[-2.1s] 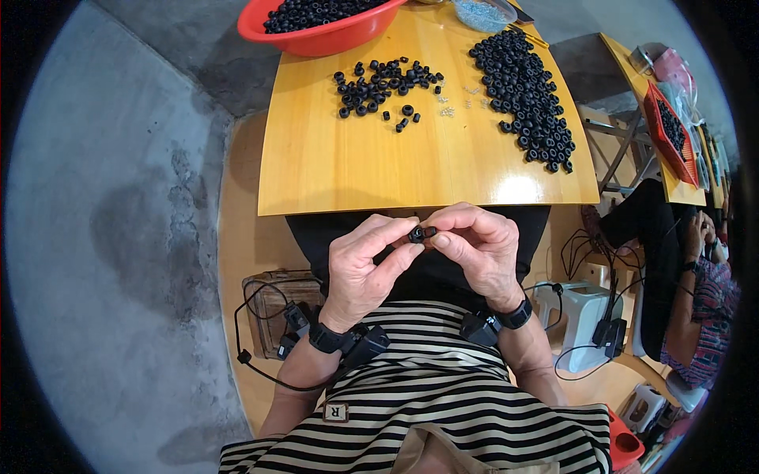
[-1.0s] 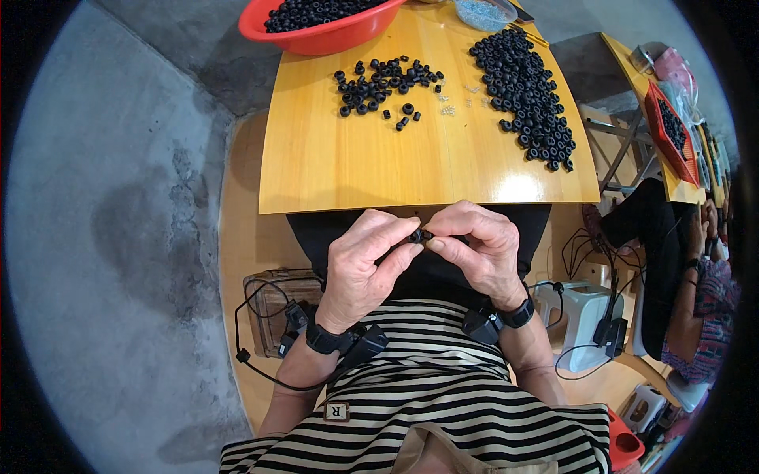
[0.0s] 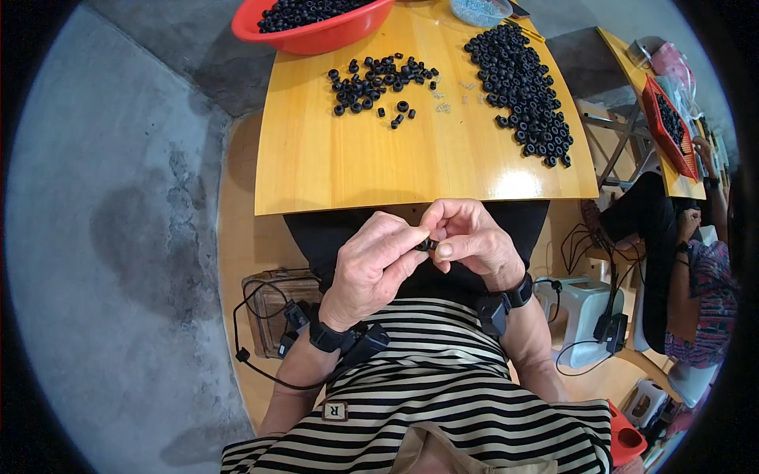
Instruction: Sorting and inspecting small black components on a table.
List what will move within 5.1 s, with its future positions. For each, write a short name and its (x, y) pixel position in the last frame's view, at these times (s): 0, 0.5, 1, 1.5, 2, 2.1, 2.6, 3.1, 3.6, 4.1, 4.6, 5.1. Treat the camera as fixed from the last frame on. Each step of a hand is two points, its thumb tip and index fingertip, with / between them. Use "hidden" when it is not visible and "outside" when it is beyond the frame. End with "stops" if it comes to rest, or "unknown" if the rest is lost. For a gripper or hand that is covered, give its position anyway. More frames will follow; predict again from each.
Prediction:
black round plastic cap: (425, 245) (431, 252) hidden hidden hidden hidden (466, 201) (559, 168) hidden hidden hidden hidden
black round plastic cap: (402, 107) (402, 107) (402, 107) (402, 107) (402, 107) (402, 107) (402, 107) (402, 107) (402, 107) (399, 131) (397, 158) (393, 187)
left hand: (421, 255)/(426, 231) (432, 265)/(436, 237) (423, 262)/(430, 244) (426, 263)/(431, 244) (421, 261)/(422, 244) (419, 259)/(420, 242) (400, 217)/(398, 195) (387, 205)/(387, 188) (387, 207)/(386, 189) (390, 204)/(389, 189) (392, 199)/(390, 182) (396, 198)/(391, 179)
right hand: (439, 249)/(427, 232) (444, 253)/(427, 243) (426, 257)/(425, 254) (418, 262)/(427, 261) (407, 255)/(422, 259) (408, 251)/(420, 260) (463, 213)/(463, 203) (554, 170)/(566, 167) (496, 165)/(496, 159) (413, 119)/(403, 104) (408, 143)/(410, 135) (402, 180)/(403, 184)

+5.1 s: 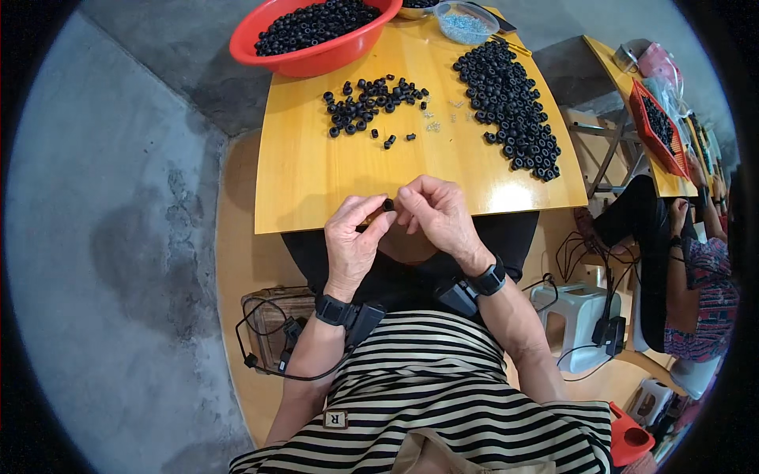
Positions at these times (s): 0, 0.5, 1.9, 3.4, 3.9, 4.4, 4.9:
black round plastic cap: (388, 205) (388, 207) (389, 209) (402, 232) (393, 224) (385, 217) (408, 237)
small black plastic plunger: (410, 136) (410, 136) (410, 136) (410, 136) (410, 136) (416, 171) (422, 210)
tiny metal spring: hidden hidden hidden (405, 232) (396, 224) (387, 217) (411, 237)
left hand: (391, 215)/(385, 197) (393, 217)/(386, 200) (392, 219)/(387, 203) (409, 246)/(401, 222) (401, 233)/(396, 212) (391, 228)/(385, 210) (409, 248)/(409, 226)
right hand: (396, 198)/(397, 202) (392, 203)/(394, 202) (462, 136)/(466, 139) (417, 220)/(411, 222) (398, 218)/(400, 232) (418, 145)/(412, 136) (433, 203)/(425, 204)

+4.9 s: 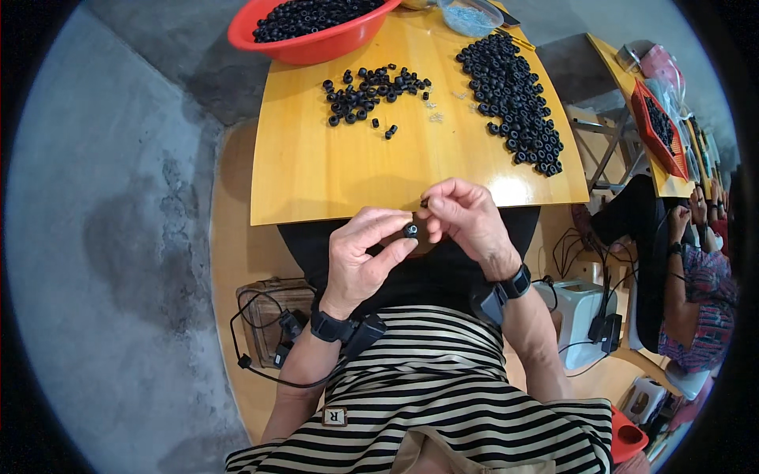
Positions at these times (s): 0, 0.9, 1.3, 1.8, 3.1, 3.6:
small black plastic plunger: (425, 203) (423, 218) (427, 226) (423, 232) (418, 236) (415, 240)
left hand: (410, 242)/(410, 219) (412, 257)/(413, 228) (408, 250)/(406, 223) (413, 246)/(411, 223) (407, 246)/(405, 220) (405, 250)/(406, 225)
right hand: (435, 195)/(427, 196) (433, 220)/(426, 209) (433, 233)/(429, 218) (428, 237)/(424, 224) (423, 244)/(423, 230) (419, 248)/(422, 236)

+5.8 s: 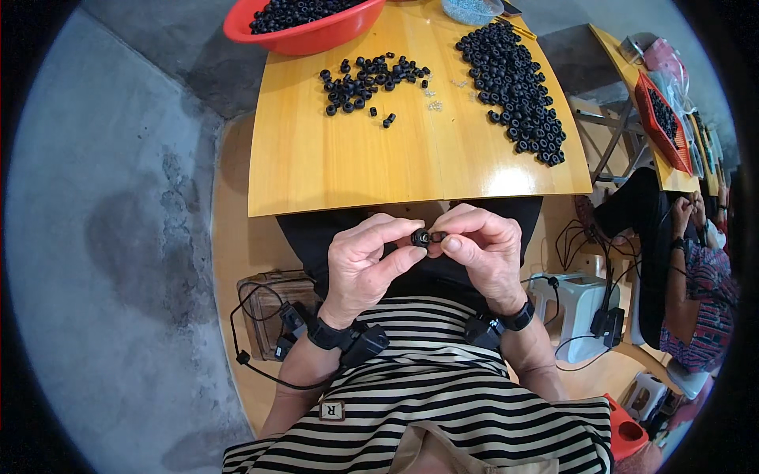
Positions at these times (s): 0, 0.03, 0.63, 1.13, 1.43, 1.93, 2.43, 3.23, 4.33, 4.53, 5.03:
right hand: (444, 243)/(439, 230) (444, 243)/(439, 231) (438, 245)/(436, 232) (441, 245)/(440, 230) (443, 245)/(441, 233) (440, 243)/(439, 232) (439, 245)/(441, 232) (439, 245)/(440, 233) (430, 244)/(417, 230) (425, 242)/(421, 238) (418, 237)/(426, 242)

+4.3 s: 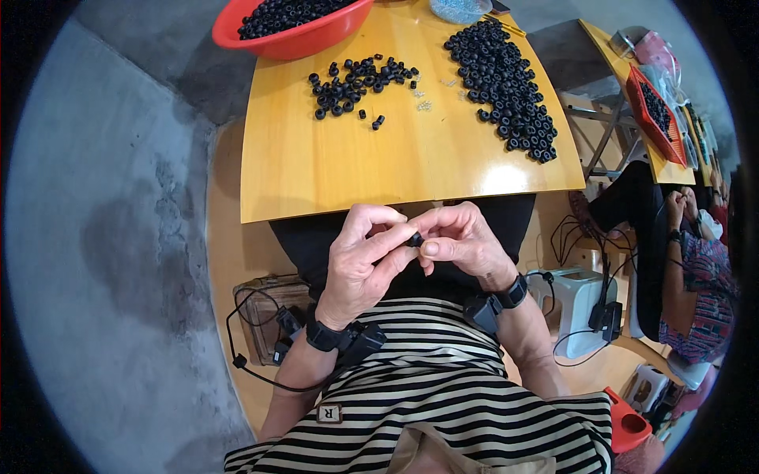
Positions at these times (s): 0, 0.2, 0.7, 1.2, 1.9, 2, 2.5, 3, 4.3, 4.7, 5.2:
black round plastic cap: (414, 239) (412, 239) hidden hidden hidden hidden (500, 151) hidden hidden hidden hidden
black round plastic cap: (320, 114) (320, 114) (320, 114) (320, 114) (320, 114) (320, 114) (320, 114) (320, 114) (320, 114) (331, 130) (349, 155)
left hand: (415, 254)/(416, 227) (417, 253)/(416, 226) (412, 247)/(413, 230) (417, 253)/(420, 240) (408, 248)/(412, 230) (408, 248)/(409, 231) (375, 210)/(370, 190) (373, 208)/(371, 194) stops
right hand: (422, 245)/(409, 232) (417, 243)/(413, 240) (409, 238)/(418, 243) (409, 250)/(406, 249) (397, 243)/(399, 243) (402, 239)/(403, 245) (499, 163)/(498, 146) (535, 125)/(542, 117) (380, 113)/(374, 101) (340, 134)/(327, 122) (356, 127)/(352, 119)

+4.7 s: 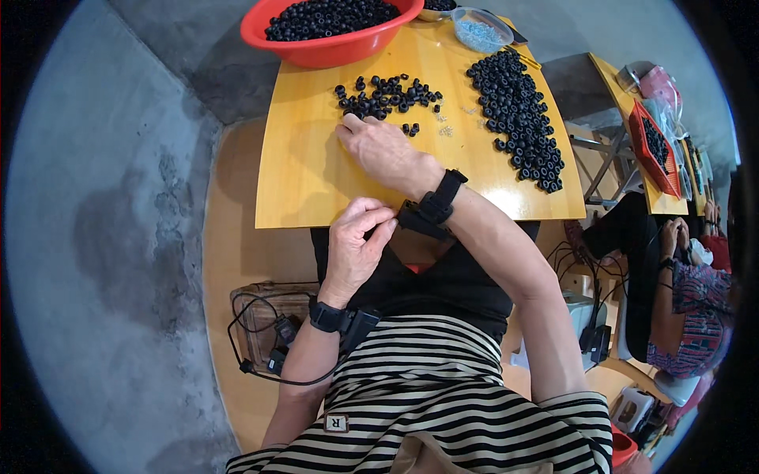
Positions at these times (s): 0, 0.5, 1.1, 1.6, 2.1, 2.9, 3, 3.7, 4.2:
black round plastic cap: (359, 145) (378, 172) (405, 213) (419, 211) (419, 182) (414, 171) stops
tiny metal springs: hidden hidden (446, 130) (446, 130) (446, 130) (482, 107) (487, 104) (469, 149) (472, 156)
left hand: (393, 223)/(392, 214) (393, 221)/(393, 211) (403, 230)/(392, 193) (414, 230)/(410, 203) (416, 202)/(411, 183) (411, 200)/(408, 178) stops
right hand: (361, 149)/(348, 135) (379, 144)/(376, 136) (410, 222)/(414, 203) (427, 223)/(426, 212) (441, 193)/(438, 183) (483, 118)/(486, 113) (493, 110)/(496, 107) (479, 156)/(479, 150) (485, 166)/(485, 163)

